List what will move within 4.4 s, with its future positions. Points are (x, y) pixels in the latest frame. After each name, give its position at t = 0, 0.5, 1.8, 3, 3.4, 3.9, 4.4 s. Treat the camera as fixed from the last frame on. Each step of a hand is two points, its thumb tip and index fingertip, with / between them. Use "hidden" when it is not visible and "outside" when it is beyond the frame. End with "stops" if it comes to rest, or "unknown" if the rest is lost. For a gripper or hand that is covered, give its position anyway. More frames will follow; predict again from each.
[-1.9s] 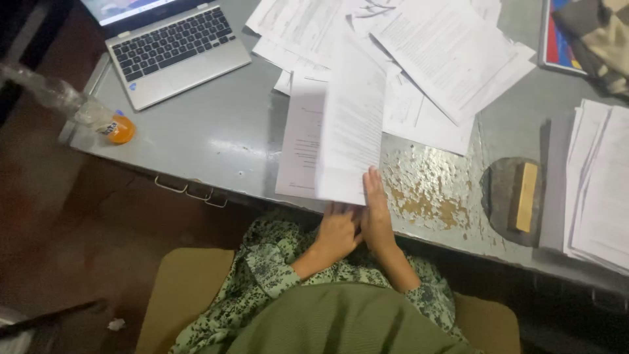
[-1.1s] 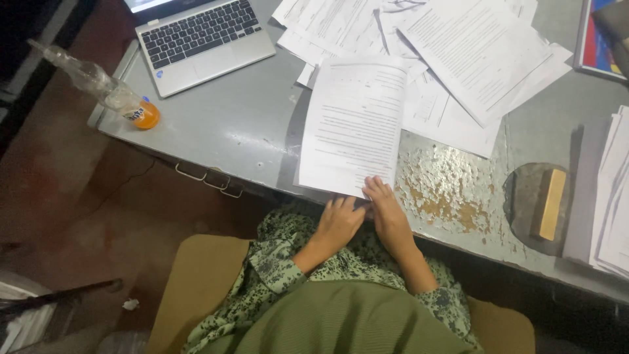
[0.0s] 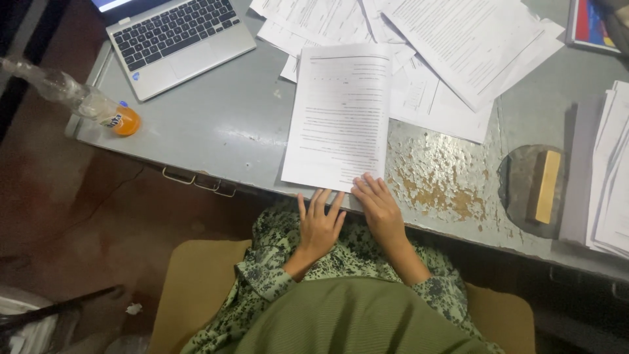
folded printed paper sheet: (339, 118) (347, 113) (380, 116) (383, 110) (377, 108) (373, 116) (388, 129)
small wooden block: (547, 187) (547, 187) (547, 187) (547, 187) (547, 187) (547, 187) (545, 171)
left hand: (345, 211)/(343, 192) (312, 194)/(299, 177) (318, 144)/(298, 112) (336, 172)/(341, 162) (338, 182)/(340, 161) (343, 186)/(349, 165) (354, 197)/(361, 179)
right hand: (359, 196)/(350, 190) (341, 211)/(341, 191) (346, 192)/(329, 181) (348, 214)/(341, 187) (383, 195)/(377, 168) (416, 175)/(414, 145) (529, 173)/(556, 163)

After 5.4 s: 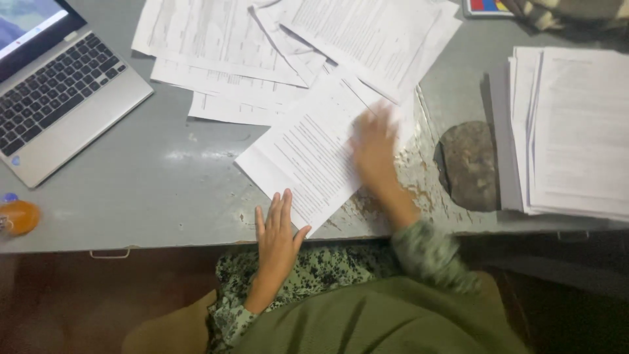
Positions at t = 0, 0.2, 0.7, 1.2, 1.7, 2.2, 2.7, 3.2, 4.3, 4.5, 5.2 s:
folded printed paper sheet: (319, 152) (320, 151) (328, 165) (322, 178) (318, 178) (318, 176) (326, 175) (322, 174) (324, 172) (322, 172) (318, 209)
small wooden block: hidden hidden hidden (284, 210) (260, 143) (270, 194) (266, 165) hidden (298, 191) (331, 184) (446, 157)
left hand: (309, 228)/(289, 193) (310, 228)/(288, 192) (299, 235)/(287, 201) (271, 236)/(272, 230) (272, 236)/(268, 226) (271, 238)/(268, 230) (267, 211)/(267, 194) (278, 212)/(268, 188) (277, 207)/(269, 180) (278, 206)/(268, 180) (271, 258)/(281, 253)
right hand: (349, 138)/(362, 110) (301, 184)/(319, 138) (425, 137)/(432, 108) (277, 218)/(265, 212) (245, 146)/(242, 134) (262, 199)/(260, 189) (259, 165)/(252, 155) (345, 112)/(341, 105) (291, 192)/(281, 168) (373, 168)/(373, 147) (441, 156)/(453, 138)

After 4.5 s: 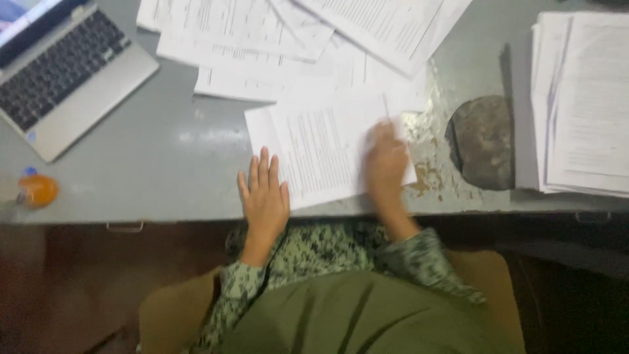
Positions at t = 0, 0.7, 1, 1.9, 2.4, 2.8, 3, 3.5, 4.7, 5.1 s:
folded printed paper sheet: (330, 149) (321, 190) (366, 187) (342, 187) (334, 183) (338, 179) (339, 179) (333, 179) (347, 207) (378, 198)
small wooden block: (338, 160) (462, 133) hidden hidden hidden (351, 140) (404, 120) hidden (458, 147) (458, 147)
left hand: (285, 184)/(276, 157) (278, 233)/(287, 229) (254, 209)/(260, 214) (282, 197)/(281, 173) (292, 195)/(275, 170) (290, 194)/(274, 169) (290, 195)/(274, 171) (291, 191)/(273, 170) (253, 231)/(269, 230) (287, 237)/(282, 202)
right hand: (383, 147)/(383, 125) (456, 134)/(469, 115) (479, 135)/(474, 132) (275, 159)/(267, 141) (360, 99)/(355, 74) (344, 140)/(337, 121) (390, 119)/(390, 94) (395, 157)/(399, 140) (456, 187)/(417, 173) (446, 205)/(444, 201)

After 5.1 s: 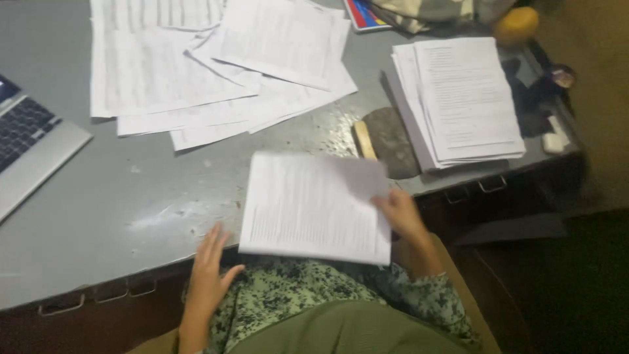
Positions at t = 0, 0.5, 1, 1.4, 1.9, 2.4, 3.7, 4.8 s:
folded printed paper sheet: (316, 208) (475, 93) (464, 99) (464, 99) (464, 99) (464, 99) hidden hidden
stack of printed papers: (460, 102) (460, 102) (460, 102) (460, 102) (458, 104) (459, 104) (263, 239) (277, 199)
left hand: (243, 266)/(230, 233) (251, 261)/(230, 223) (251, 261)/(229, 223) (252, 257)/(232, 221) (253, 257)/(233, 222) (252, 257)/(234, 222) (148, 299)/(207, 281) (214, 230)/(154, 196)
right hand: (376, 201)/(375, 199) (490, 138)/(507, 133) (478, 157)/(502, 169) (427, 170)/(439, 151) (434, 165)/(441, 152) (435, 160)/(442, 135) (345, 274)/(329, 253) (331, 195)/(359, 129)

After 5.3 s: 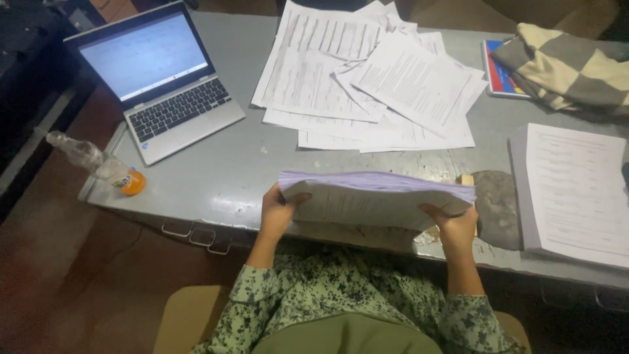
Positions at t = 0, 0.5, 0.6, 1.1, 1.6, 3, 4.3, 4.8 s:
small wooden block: (468, 192) (468, 192) (468, 192) (468, 194) (352, 222) hidden hidden hidden
stack of printed papers: (376, 197) (368, 192) (364, 184) (355, 208) (360, 203) (360, 197) (354, 195) (354, 200)
left hand: (312, 196)/(296, 180) (308, 208)/(299, 202) (309, 212)/(298, 208) (328, 253)/(319, 251) (335, 256)/(333, 268) (344, 244)/(338, 253) (323, 255)/(331, 254) (320, 258)/(326, 258)
right hand: (415, 206)/(444, 182) (410, 211)/(422, 198) (406, 207)/(420, 194) (462, 191)/(478, 178) (347, 229)/(330, 203) (435, 178)/(437, 162) (356, 152)/(350, 137) (346, 190)/(346, 174)

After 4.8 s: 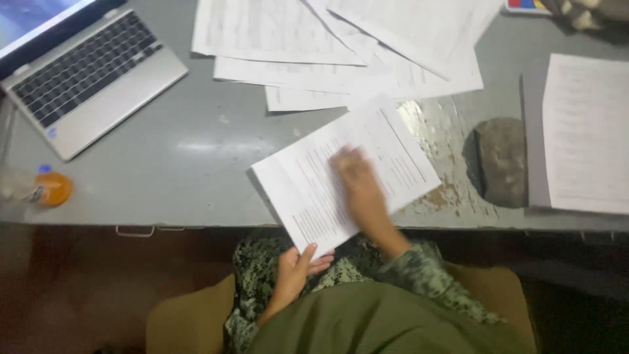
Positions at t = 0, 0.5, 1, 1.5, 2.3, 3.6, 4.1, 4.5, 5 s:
small wooden block: hidden (353, 222) (410, 187) (459, 157) (459, 157) (459, 157) (361, 176) (310, 218) (301, 131)
stack of printed papers: (346, 179) (343, 174) (344, 173) (342, 245) (387, 182) (364, 186) (363, 182) (366, 179) (368, 175)
left hand: (312, 246)/(318, 240) (312, 244)/(315, 237) (305, 238)/(301, 234) (279, 273)/(276, 253) (305, 200)/(290, 180) (301, 231)/(303, 224) (299, 229)/(302, 225) (303, 227)/(308, 224) (301, 226)/(304, 221)
right hand: (338, 175)/(336, 152) (324, 197)/(315, 173) (449, 145)/(454, 125) (408, 237)/(396, 240) (423, 199)/(452, 165) (454, 165)/(481, 155) (371, 182)/(370, 168) (296, 223)/(288, 218) (285, 135)/(284, 127)

